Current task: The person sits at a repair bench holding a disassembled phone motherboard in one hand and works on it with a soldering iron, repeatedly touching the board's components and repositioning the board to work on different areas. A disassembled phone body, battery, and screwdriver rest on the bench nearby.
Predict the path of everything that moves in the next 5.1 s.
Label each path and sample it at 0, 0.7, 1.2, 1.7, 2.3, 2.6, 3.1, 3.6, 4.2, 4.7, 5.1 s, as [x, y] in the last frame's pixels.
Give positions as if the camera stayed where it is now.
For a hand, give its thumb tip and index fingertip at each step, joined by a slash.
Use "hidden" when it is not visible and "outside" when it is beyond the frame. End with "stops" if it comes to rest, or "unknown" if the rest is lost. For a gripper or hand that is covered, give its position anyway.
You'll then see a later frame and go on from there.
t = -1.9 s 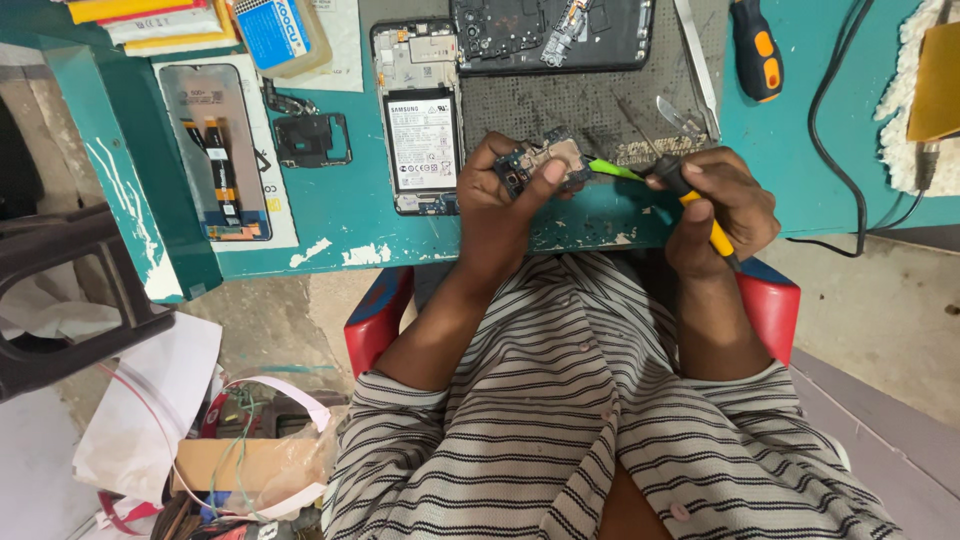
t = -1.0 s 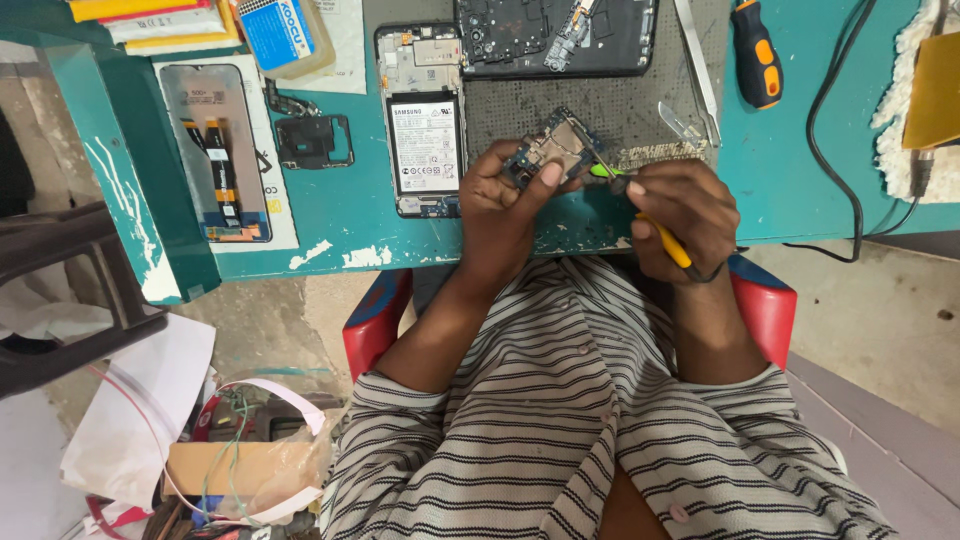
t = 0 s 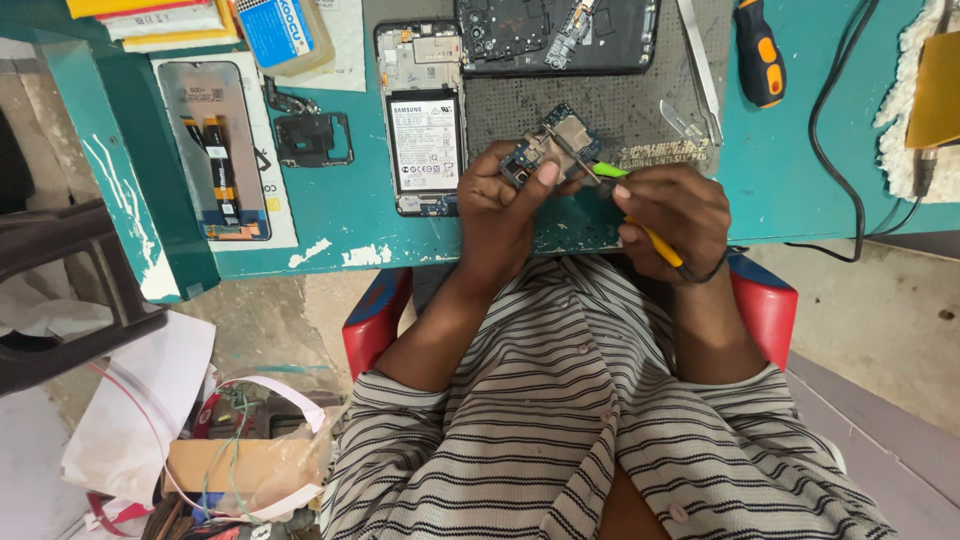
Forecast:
right hand: [612, 222]/[621, 193] [619, 208]/[622, 191] [622, 210]/[622, 191] [618, 209]/[623, 193] [619, 207]/[622, 194] [617, 210]/[621, 193] [616, 210]/[621, 195] [623, 210]/[627, 194] stops

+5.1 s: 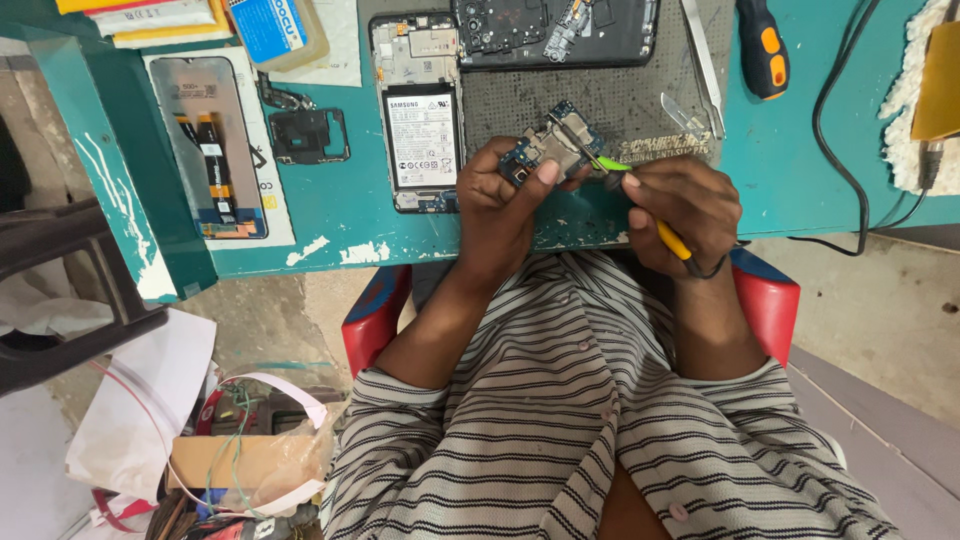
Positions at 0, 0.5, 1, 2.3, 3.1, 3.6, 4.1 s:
left hand: [548, 167]/[546, 157] [548, 165]/[544, 154] [549, 163]/[546, 156] [545, 166]/[546, 157] [545, 163]/[543, 149] [524, 162]/[541, 140] [530, 154]/[548, 142]

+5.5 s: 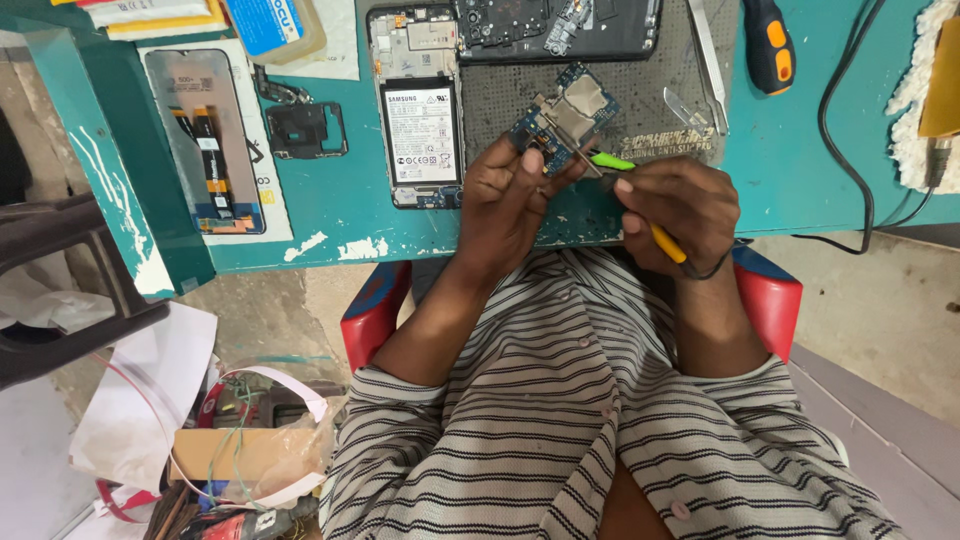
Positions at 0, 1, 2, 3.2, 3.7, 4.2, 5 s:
phone motherboard: [564, 117] [561, 113] [562, 114] [552, 116] [551, 142] stops
yellow-handled soldering iron: [615, 189] [609, 190] [618, 183] [660, 193] [689, 182] stops
left hand: [532, 154]/[561, 131] [528, 156]/[564, 134] [525, 155]/[561, 127] [521, 140]/[548, 116] [551, 152]/[551, 144] [558, 162]/[555, 137] [549, 158]/[541, 111]
right hand: [620, 204]/[623, 186] [613, 200]/[614, 192] [626, 194]/[628, 179] [679, 213]/[670, 180] [707, 215]/[706, 168] stops

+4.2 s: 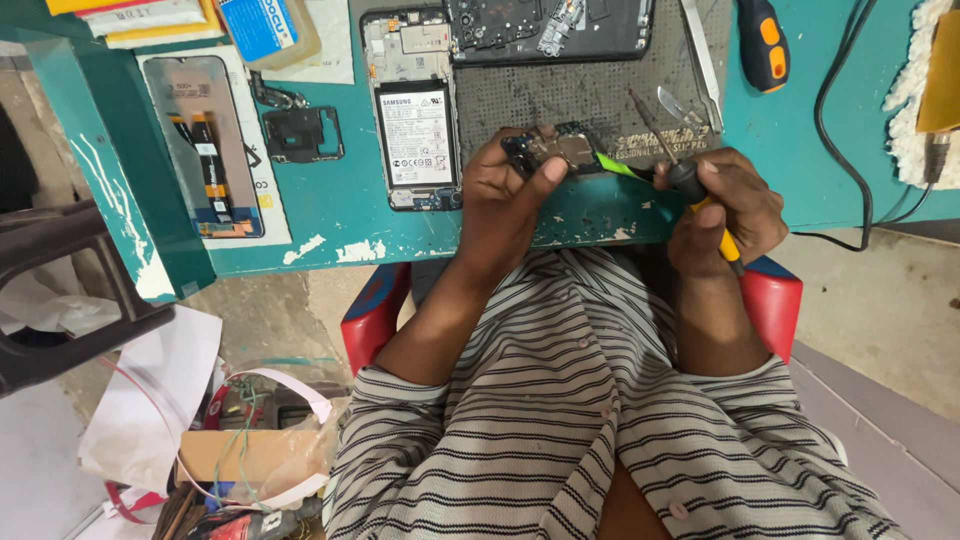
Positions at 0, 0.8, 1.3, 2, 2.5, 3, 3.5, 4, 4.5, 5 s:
yellow-handled soldering iron: [687, 181] [689, 183] [661, 196] [648, 193] stops
left hand: [555, 163]/[552, 137] [547, 158]/[538, 112] [545, 159]/[534, 114] [555, 163]/[521, 87] [543, 169]/[543, 125] [535, 168]/[533, 163] [529, 164]/[521, 97] [529, 165]/[514, 92] stops
right hand: [706, 213]/[706, 166] [707, 216]/[703, 167] [676, 212]/[669, 182] [662, 210]/[659, 185] [661, 202]/[662, 184] [648, 202]/[656, 194] [650, 200]/[654, 184] [664, 196]/[656, 175] [643, 199]/[652, 191] [659, 190]/[660, 176]

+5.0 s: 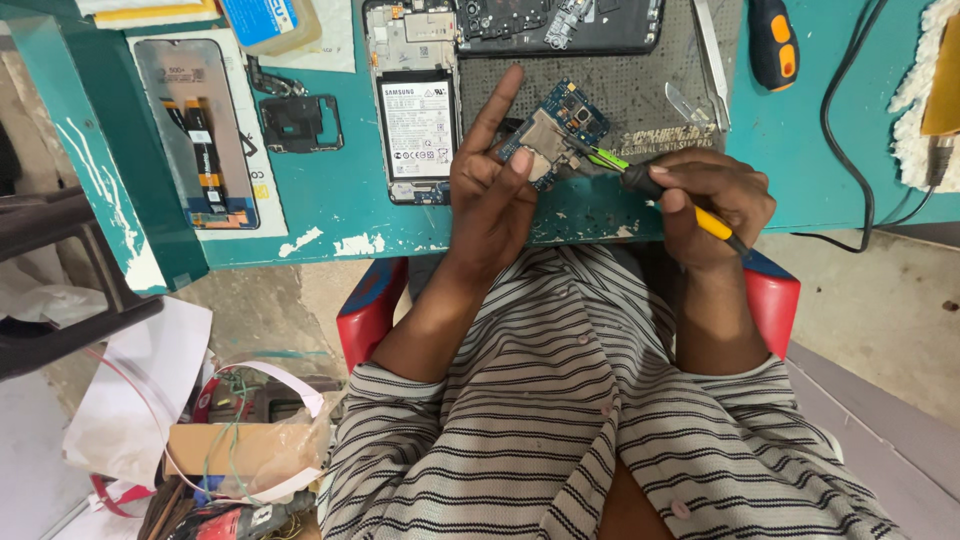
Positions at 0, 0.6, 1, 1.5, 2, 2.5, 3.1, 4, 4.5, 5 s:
phone motherboard: [554, 132] [552, 132] [552, 133] [552, 133] [552, 133] [552, 133] [546, 126] [553, 100] [534, 129] [539, 110]
yellow-handled soldering iron: [645, 185] [642, 183] [643, 184] [643, 185] [643, 185] [642, 184] [632, 168] [655, 167] [668, 167] [675, 162]
left hand: [528, 158]/[514, 80] [526, 158]/[511, 83] [526, 160]/[511, 81] [524, 160]/[510, 82] [524, 160]/[512, 83] [525, 158]/[512, 84] [520, 135]/[508, 74] [550, 139]/[509, 61] [549, 134]/[508, 69] [558, 156]/[523, 66]
right hand: [661, 188]/[661, 174] [652, 189]/[661, 179] [656, 188]/[666, 180] [655, 190]/[662, 178] [654, 188]/[661, 180] [653, 189]/[660, 177] [638, 178]/[644, 168] [667, 177]/[662, 157] [686, 181]/[689, 149] [691, 175]/[693, 145]

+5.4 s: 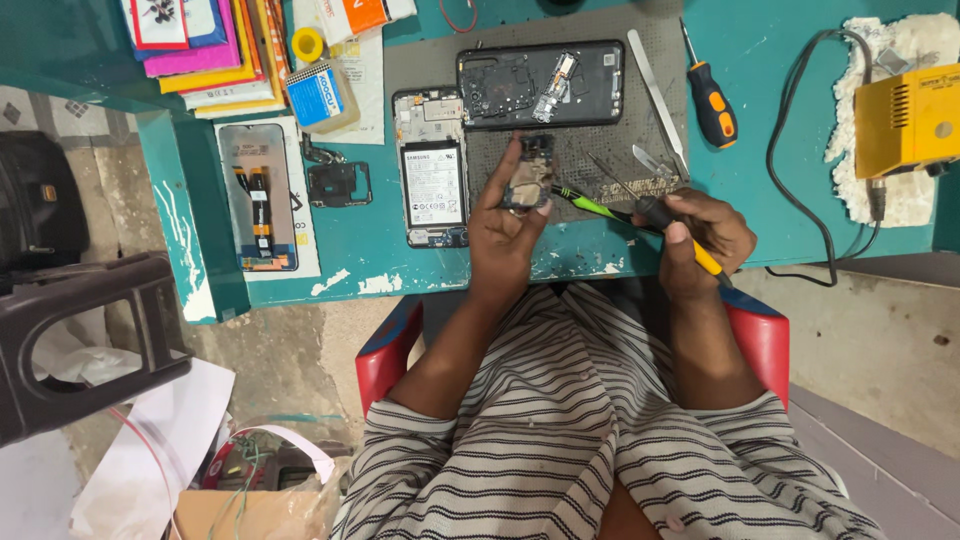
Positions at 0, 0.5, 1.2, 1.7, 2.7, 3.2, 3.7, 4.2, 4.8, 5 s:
phone motherboard: [530, 172] [523, 186] [542, 169] [548, 171] [542, 182] [524, 182] [533, 183] [547, 187] stops
yellow-handled soldering iron: [660, 216] [664, 217] [635, 223] [623, 224] [616, 230] [632, 234] [632, 230] [615, 232] stops
left hand: [544, 206]/[516, 146] [513, 191]/[535, 192] [521, 192]/[530, 180] [522, 198]/[532, 184] [528, 206]/[531, 182] [536, 209]/[521, 183] [528, 200]/[538, 183] [550, 215]/[546, 186] stops
right hand: [674, 226]/[673, 202] [679, 229]/[675, 206] [638, 232]/[641, 212] [626, 232]/[627, 217] [617, 245]/[623, 227] [640, 254]/[640, 234] [639, 248]/[642, 225] [616, 242]/[626, 226] [624, 233]/[632, 218] [622, 234]/[630, 222]

